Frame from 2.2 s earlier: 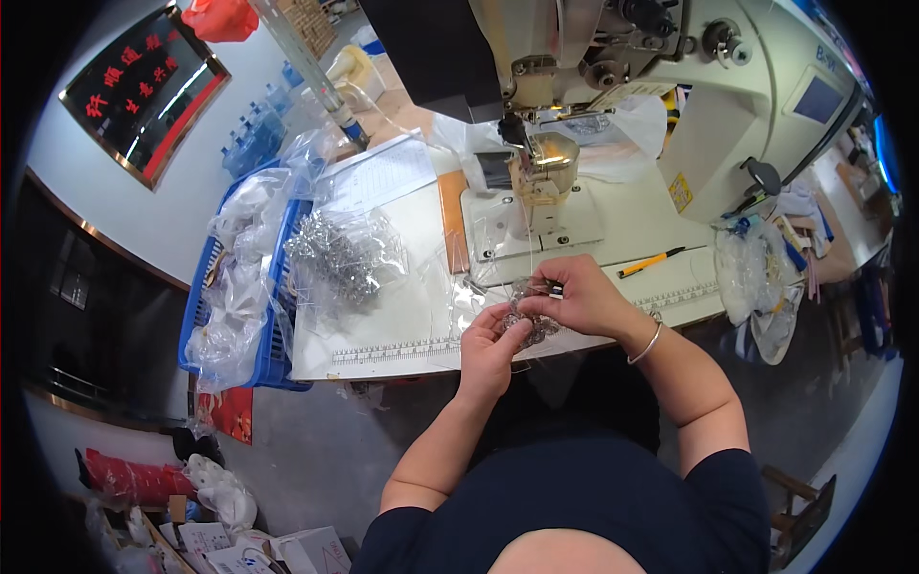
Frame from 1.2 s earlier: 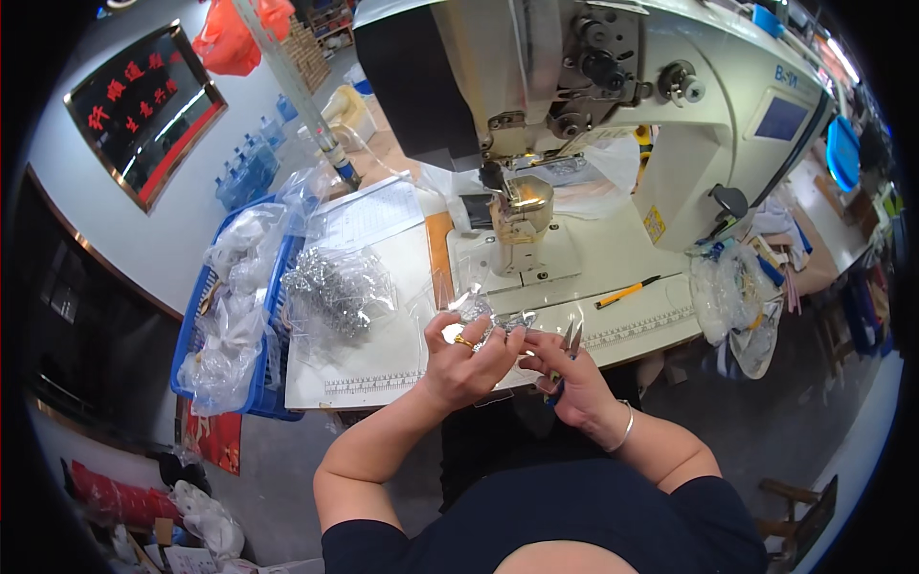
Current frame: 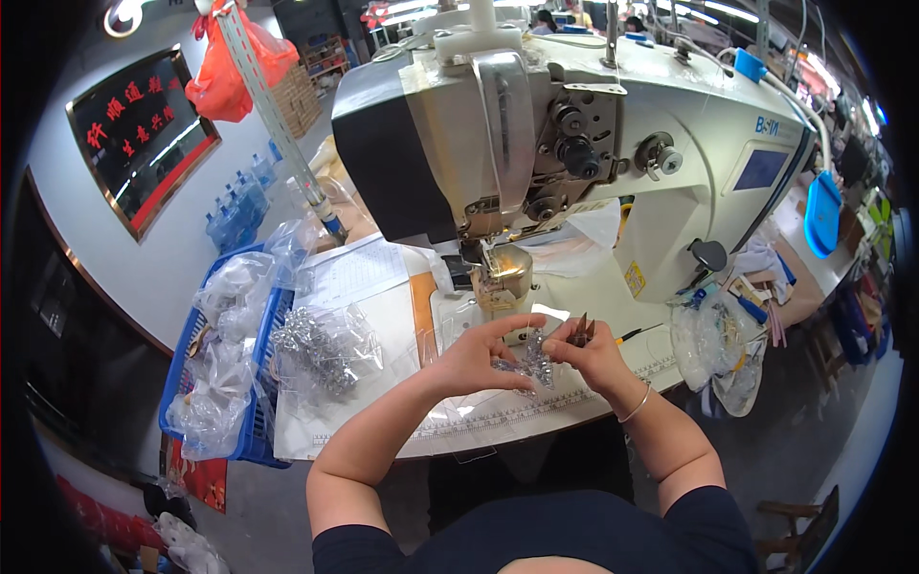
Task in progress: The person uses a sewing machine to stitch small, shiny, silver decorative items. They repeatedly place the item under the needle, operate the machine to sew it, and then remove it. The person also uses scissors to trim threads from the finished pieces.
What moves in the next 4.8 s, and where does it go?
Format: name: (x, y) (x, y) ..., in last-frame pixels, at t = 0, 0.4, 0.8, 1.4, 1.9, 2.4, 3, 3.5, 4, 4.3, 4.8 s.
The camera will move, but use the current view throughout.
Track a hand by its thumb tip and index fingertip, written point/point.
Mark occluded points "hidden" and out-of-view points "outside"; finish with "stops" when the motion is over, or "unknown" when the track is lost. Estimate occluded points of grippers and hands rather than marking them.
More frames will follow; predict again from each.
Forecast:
silver rhinestone bow ornament: (531, 359) (526, 358) (501, 290) (497, 280) (496, 285) (492, 283) (498, 280) (501, 384) (501, 395) (504, 398) (470, 386)
small dark thread snips: (580, 336) (579, 333) (552, 267) (540, 261) (542, 261) (543, 260) (548, 263) (529, 381) (579, 360) (567, 381) (556, 373)
left hand: (534, 388)/(540, 323) (515, 385)/(520, 359) (480, 288)/(479, 292) (479, 276)/(481, 245) (478, 278)/(481, 256) (476, 277)/(475, 256) (487, 288)/(483, 271) (501, 408)/(488, 385) (498, 419)/(486, 390) (510, 421)/(486, 378) (473, 401)/(476, 377)
right hand: (547, 347)/(551, 345) (544, 338)/(551, 340) (516, 266)/(524, 277) (513, 261)/(520, 263) (513, 260)/(522, 265) (514, 259)/(522, 265) (520, 262)/(527, 262) (535, 395)/(536, 364) (566, 366)/(576, 337) (532, 389)/(526, 374) (533, 387)/(524, 351)

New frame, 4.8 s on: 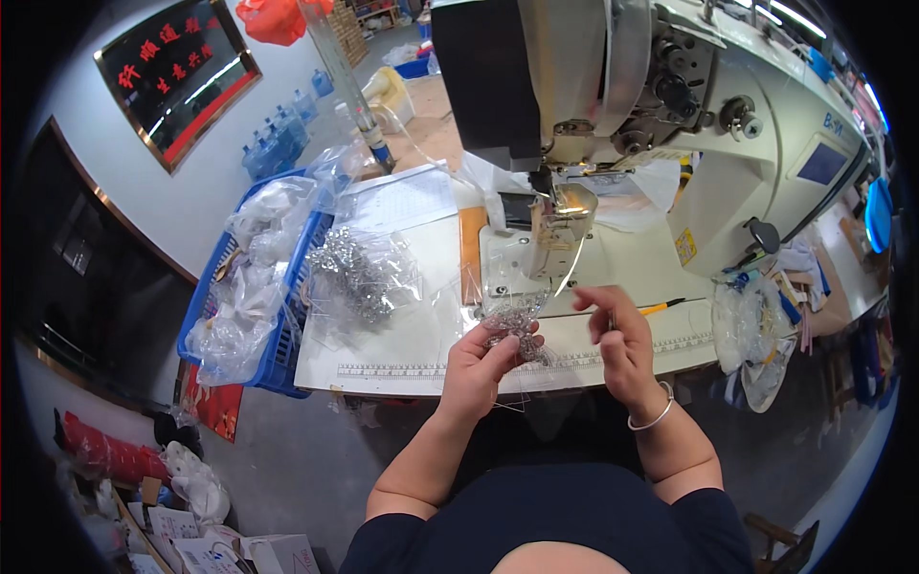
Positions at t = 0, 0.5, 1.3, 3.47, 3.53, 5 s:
silver rhinestone bow ornament: (515, 326) (526, 341) (523, 347) (514, 354) (513, 353) (316, 246)
small dark thread snips: (610, 321) (568, 318) (586, 328) (581, 317) (580, 314) (662, 317)
left hand: (517, 342)/(522, 318) (502, 346)/(526, 327) (518, 353)/(520, 334) (504, 364)/(502, 329) (504, 364)/(498, 328) (310, 252)/(309, 251)
right hand: (586, 333)/(581, 294) (547, 332)/(552, 310) (571, 349)/(566, 309) (573, 330)/(570, 312) (573, 324)/(568, 306) (652, 319)/(657, 314)

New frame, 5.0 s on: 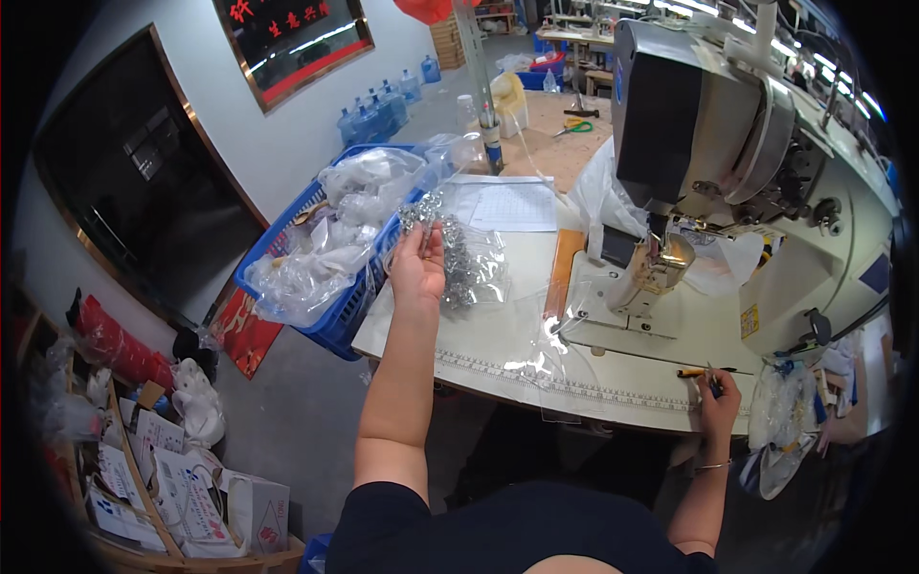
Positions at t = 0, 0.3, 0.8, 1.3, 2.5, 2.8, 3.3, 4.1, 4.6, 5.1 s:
silver rhinestone bow ornament: (422, 220) (432, 232) (442, 233) (442, 233) hidden hidden hidden hidden hidden hidden
silver rhinestone bow ornament: hidden hidden hidden hidden hidden hidden hidden (675, 351) (684, 322) (627, 356)
small dark thread snips: (712, 382) (710, 386) (706, 383) (676, 368) hidden hidden hidden hidden hidden (649, 369)
clear plastic strip: hidden hidden hidden (544, 352) (567, 382) (554, 374) (577, 394) (583, 401) (609, 392) (603, 395)
left hand: (416, 223)/(414, 222) (424, 240)/(425, 247) (461, 240)/(428, 211) (536, 305)/(537, 280) (548, 342)/(557, 330) (530, 351)/(539, 341) (560, 361)/(571, 351) (571, 374)/(583, 364) (609, 358)/(627, 339) (606, 357)/(608, 353)
right hand: (703, 381)/(709, 377) (699, 384)/(705, 378) (701, 385)/(706, 378) (671, 359)/(671, 357) (699, 283)/(694, 281) (707, 244)/(709, 247) (730, 248)/(731, 255) (683, 363)/(675, 341) (688, 327)/(692, 329) (633, 351)/(630, 357)

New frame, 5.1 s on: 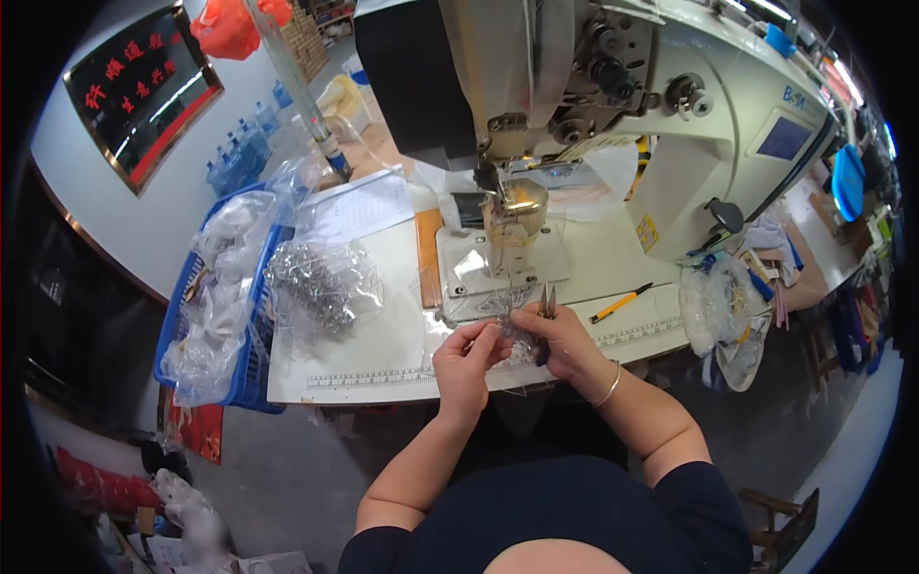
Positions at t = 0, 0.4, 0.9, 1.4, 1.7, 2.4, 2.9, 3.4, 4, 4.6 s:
silver rhinestone bow ornament: (514, 319) (513, 324) (510, 330) (511, 332) (512, 333) (509, 335) (508, 337) (509, 337) (513, 340) (503, 345)
clear plastic strip: (511, 362) (510, 367) (518, 371) (523, 373) (523, 375) (530, 378) (526, 377) (517, 371) (519, 372) (494, 378)
left hand: (492, 328)/(493, 323) (492, 330)/(490, 328) (495, 334)/(492, 334) (496, 336)/(493, 335) (495, 337)/(493, 337) (498, 339)/(492, 334) (500, 337)/(494, 320) (499, 335)/(482, 314) (508, 336)/(497, 319) (506, 341)/(503, 318)
right hand: (519, 311)/(520, 317) (520, 317)/(519, 321) (520, 323)/(518, 327) (522, 327)/(522, 331) (522, 327)/(521, 332) (515, 335)/(524, 338) (512, 337)/(519, 340) (510, 332)/(514, 329) (524, 324)/(531, 326) (532, 336)/(533, 323)

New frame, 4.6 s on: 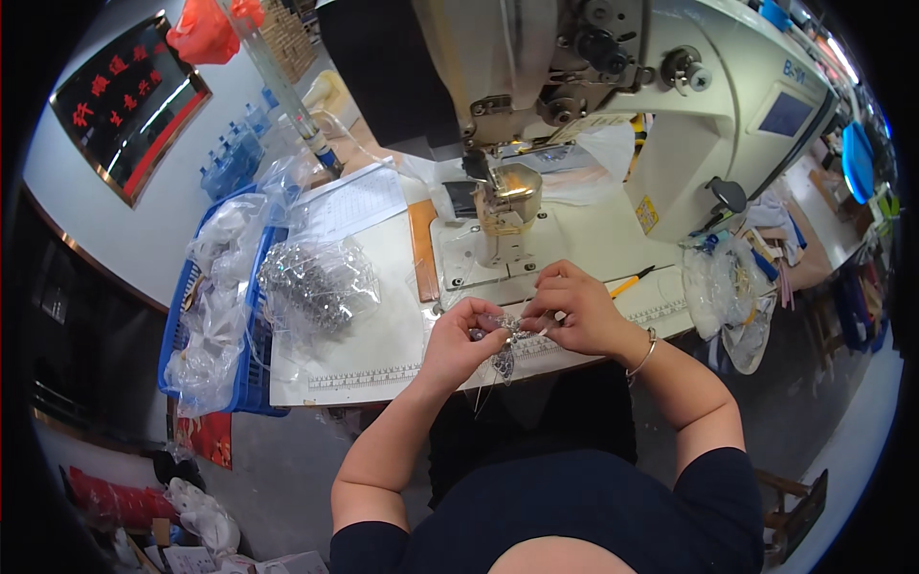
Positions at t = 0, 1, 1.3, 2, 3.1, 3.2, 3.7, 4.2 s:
silver rhinestone bow ornament: (504, 337) (491, 213) (491, 204) (493, 205) (498, 218) (508, 266) (505, 322) (504, 334)
small dark thread snips: (557, 317) (547, 212) (545, 198) (547, 206) hidden hidden (532, 319) (610, 371)
clear plastic strip: (497, 370) (467, 254) (462, 247) (459, 245) (464, 266) (464, 311) (490, 362) (518, 362)
left hand: (507, 333)/(502, 309) (479, 202)/(486, 206) (475, 194)/(483, 185) (471, 168)/(481, 176) (479, 229)/(486, 215) (493, 278)/(495, 258) (496, 337)/(495, 314) (488, 354)/(493, 359)
right hand: (533, 326)/(533, 313) (522, 206)/(539, 211) (522, 195)/(527, 187) (532, 201)/(529, 188) (623, 194)/(613, 183) (612, 247)/(616, 213) (536, 329)/(539, 308) (617, 363)/(633, 343)

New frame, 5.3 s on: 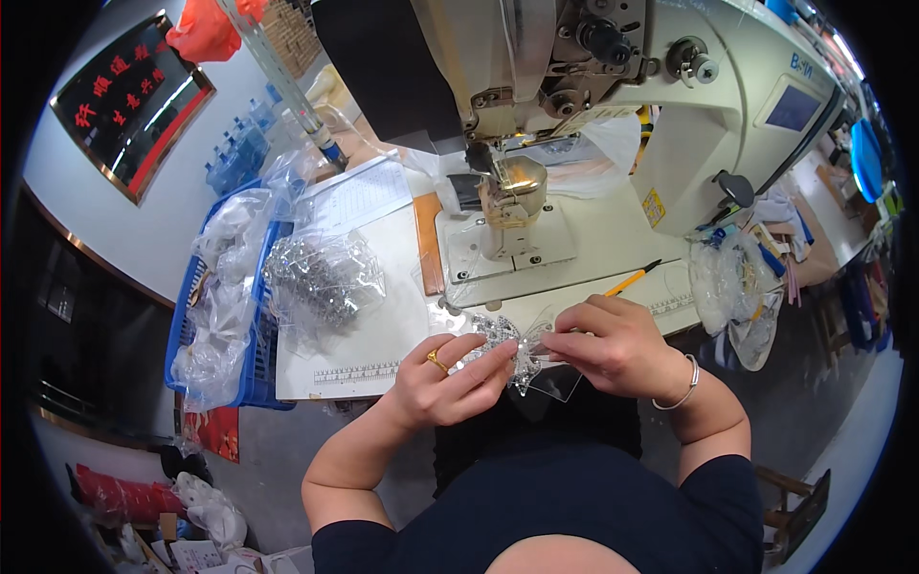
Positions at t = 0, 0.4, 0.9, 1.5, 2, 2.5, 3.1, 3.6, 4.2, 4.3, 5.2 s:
silver rhinestone bow ornament: (514, 347) (514, 348) (521, 361) (526, 365) (520, 358) (512, 359) (508, 361) (487, 338) (493, 355) (490, 360) (485, 301)
small dark thread snips: (554, 356) (550, 358) (548, 360) (553, 355) (553, 350) (541, 354) (536, 356) (635, 284) (556, 312) (557, 305) (566, 307)
clear plastic strip: (549, 376) (549, 379) (537, 401) (519, 408) (517, 403) (507, 406) (500, 403) (505, 409) (483, 402) (476, 404) (518, 373)
left hand: (497, 364)/(498, 370) (501, 362)/(499, 371) (496, 363)/(502, 364) (501, 358)/(509, 358) (495, 350)/(502, 351) (490, 350)/(495, 352) (488, 347)/(492, 351) (472, 349)/(465, 331) (482, 367)/(482, 346) (482, 368)/(484, 346) (403, 333)/(445, 310)
right hand: (563, 356)/(557, 341) (557, 359)/(552, 347) (554, 364)/(551, 351) (551, 370)/(555, 354) (552, 366)/(555, 345) (543, 368)/(548, 349) (540, 368)/(545, 348) (623, 294)/(633, 279) (518, 339)/(530, 283) (516, 339)/(533, 269) (541, 295)/(545, 295)

